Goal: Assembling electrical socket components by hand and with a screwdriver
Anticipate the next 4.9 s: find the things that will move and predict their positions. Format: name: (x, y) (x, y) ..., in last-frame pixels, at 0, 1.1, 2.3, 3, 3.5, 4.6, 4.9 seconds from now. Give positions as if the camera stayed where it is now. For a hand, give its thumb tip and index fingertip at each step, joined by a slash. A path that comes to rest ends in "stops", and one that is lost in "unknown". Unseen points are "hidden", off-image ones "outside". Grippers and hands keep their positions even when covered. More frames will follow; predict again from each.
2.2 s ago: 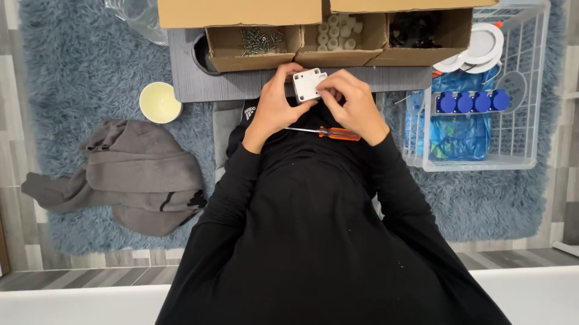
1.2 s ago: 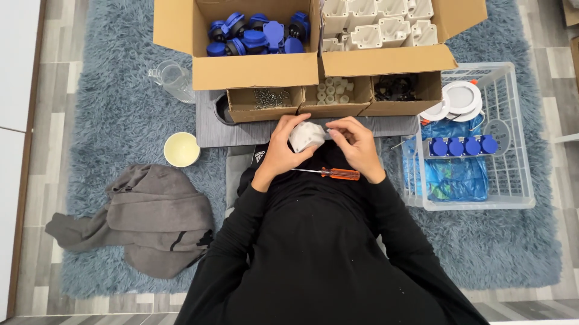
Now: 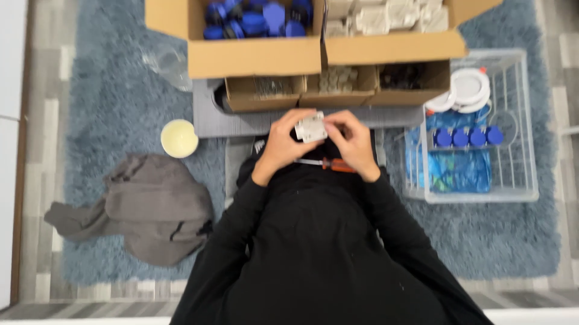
right hand: (325, 127)/(323, 121) (305, 120)/(301, 119) (307, 120)/(303, 119) (306, 120)/(302, 120) (320, 120)/(317, 117) (331, 119)/(326, 116) (327, 123)/(323, 119)

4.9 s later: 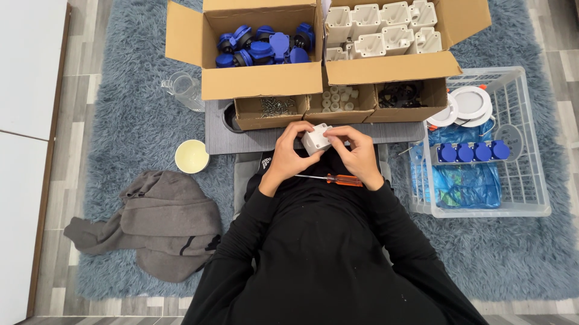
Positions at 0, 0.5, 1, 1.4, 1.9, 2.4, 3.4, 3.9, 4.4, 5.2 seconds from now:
white square socket housing: (317, 139) (315, 138) (313, 142) (311, 147) (313, 147) (317, 152) stops
left hand: (323, 152)/(312, 131) (319, 152)/(313, 131) (318, 155)/(314, 126) (316, 162)/(302, 133) (311, 151)/(308, 128) (316, 164)/(309, 131) (317, 163)/(315, 137) (317, 163)/(312, 132) (317, 166)/(315, 139) (308, 155)/(310, 135)
right hand: (329, 137)/(325, 134) (324, 138)/(321, 136) (314, 134)/(311, 133) (333, 131)/(329, 131) (331, 140)/(327, 136) (322, 163)/(322, 139) (324, 162)/(323, 136) (325, 163)/(325, 133) (324, 162)/(321, 135) (319, 169)/(316, 140)

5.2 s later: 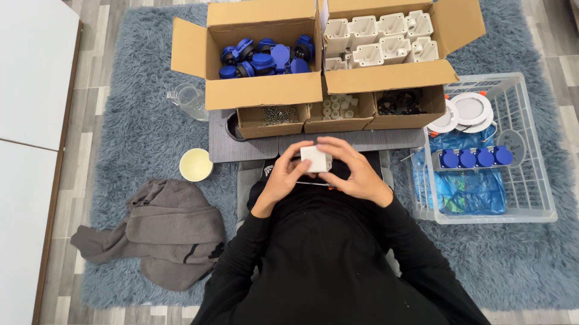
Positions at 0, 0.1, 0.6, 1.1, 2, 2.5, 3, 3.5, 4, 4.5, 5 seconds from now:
white square socket housing: (316, 159) (317, 159) (314, 156) (362, 46) (336, 57) stops
white socket with blue cap: (450, 159) (450, 159) (450, 159) (450, 159) (450, 159) (450, 159) (447, 157) (442, 163) (514, 135) (419, 142) (373, 142)
left hand: (308, 161)/(311, 141) (313, 166)/(311, 140) (314, 169)/(307, 138) (317, 168)/(313, 149) (318, 172)/(316, 153) (317, 170)/(316, 152) (317, 172)/(316, 153) (317, 171)/(316, 152) (332, 175)/(337, 144) (356, 170)/(357, 140) (334, 154)/(338, 135)
right hand: (319, 174)/(316, 146) (320, 171)/(320, 137) (322, 170)/(323, 135) (368, 68)/(373, 32) (442, 85)/(452, 64) (440, 177)/(468, 159) (422, 168)/(444, 146) (436, 168)/(449, 156) (512, 147)/(545, 127) (418, 157)/(435, 128) (369, 161)/(387, 134)

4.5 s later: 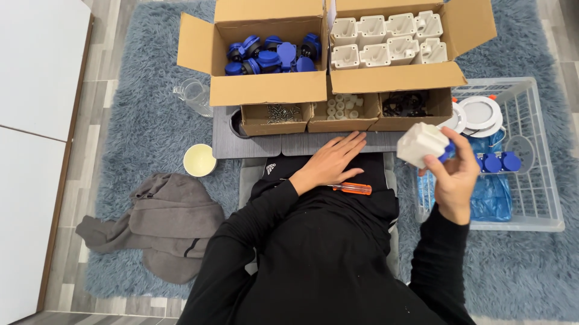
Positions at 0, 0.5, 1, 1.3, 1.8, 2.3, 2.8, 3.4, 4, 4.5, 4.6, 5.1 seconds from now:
white socket with blue cap: (425, 146) (379, 144) (306, 149) (306, 147) (307, 149) (308, 150) (309, 148) (309, 148) (309, 149) (316, 153) stops
left hand: (361, 170)/(364, 139) (339, 153)/(344, 134) (302, 149)/(307, 137) (304, 147)/(306, 138) (307, 146)/(306, 140) (316, 145)/(301, 142) (310, 146)/(303, 139) (310, 144)/(302, 140) (307, 145)/(305, 138) (335, 133)/(330, 128) (346, 122)/(338, 121) (325, 158)/(323, 147)
right hand: (426, 159)/(444, 130) (375, 162)/(395, 135) (308, 160)/(311, 138) (308, 159)/(311, 137) (308, 159)/(311, 136) (309, 159)/(311, 136) (309, 158)/(312, 135) (309, 158)/(312, 136) (309, 158)/(312, 135) (311, 159)/(316, 139) (311, 159)/(315, 139) (313, 158)/(314, 134)

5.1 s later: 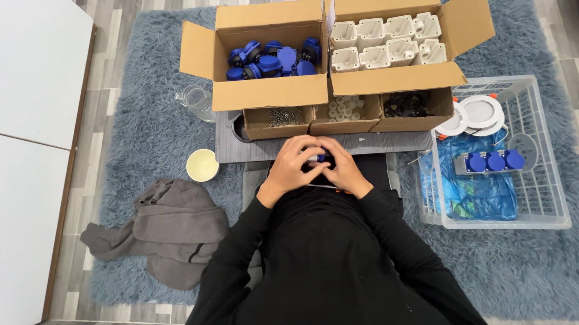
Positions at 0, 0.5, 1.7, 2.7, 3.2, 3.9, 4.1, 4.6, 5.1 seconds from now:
orange-handled screwdriver: (333, 187) (337, 187) (376, 168) stops
left hand: (326, 162)/(324, 151) (320, 158)/(321, 148) (321, 159)/(320, 147) (315, 161)/(320, 138) stops
right hand: (314, 163)/(315, 139) (349, 195)/(345, 185) (402, 167)/(393, 163) (389, 172)/(392, 159) (389, 170)/(389, 159) (395, 163)/(391, 157) (393, 171)/(397, 155) stops

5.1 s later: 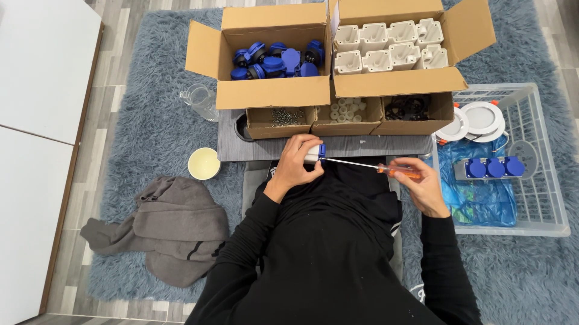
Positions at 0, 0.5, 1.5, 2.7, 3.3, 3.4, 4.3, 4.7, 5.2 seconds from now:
left hand: (319, 162)/(322, 142) (319, 162)/(321, 142) (321, 161)/(322, 141) (303, 135)/(304, 134) (319, 163)/(318, 137) (319, 163)/(319, 136) (324, 160)/(323, 153) stops
right hand: (394, 173)/(397, 158) (397, 168)/(394, 161) (405, 162)/(395, 162) (408, 172)/(409, 166) (413, 165)/(407, 156) (413, 164)/(408, 155) (409, 165)/(402, 160) stops

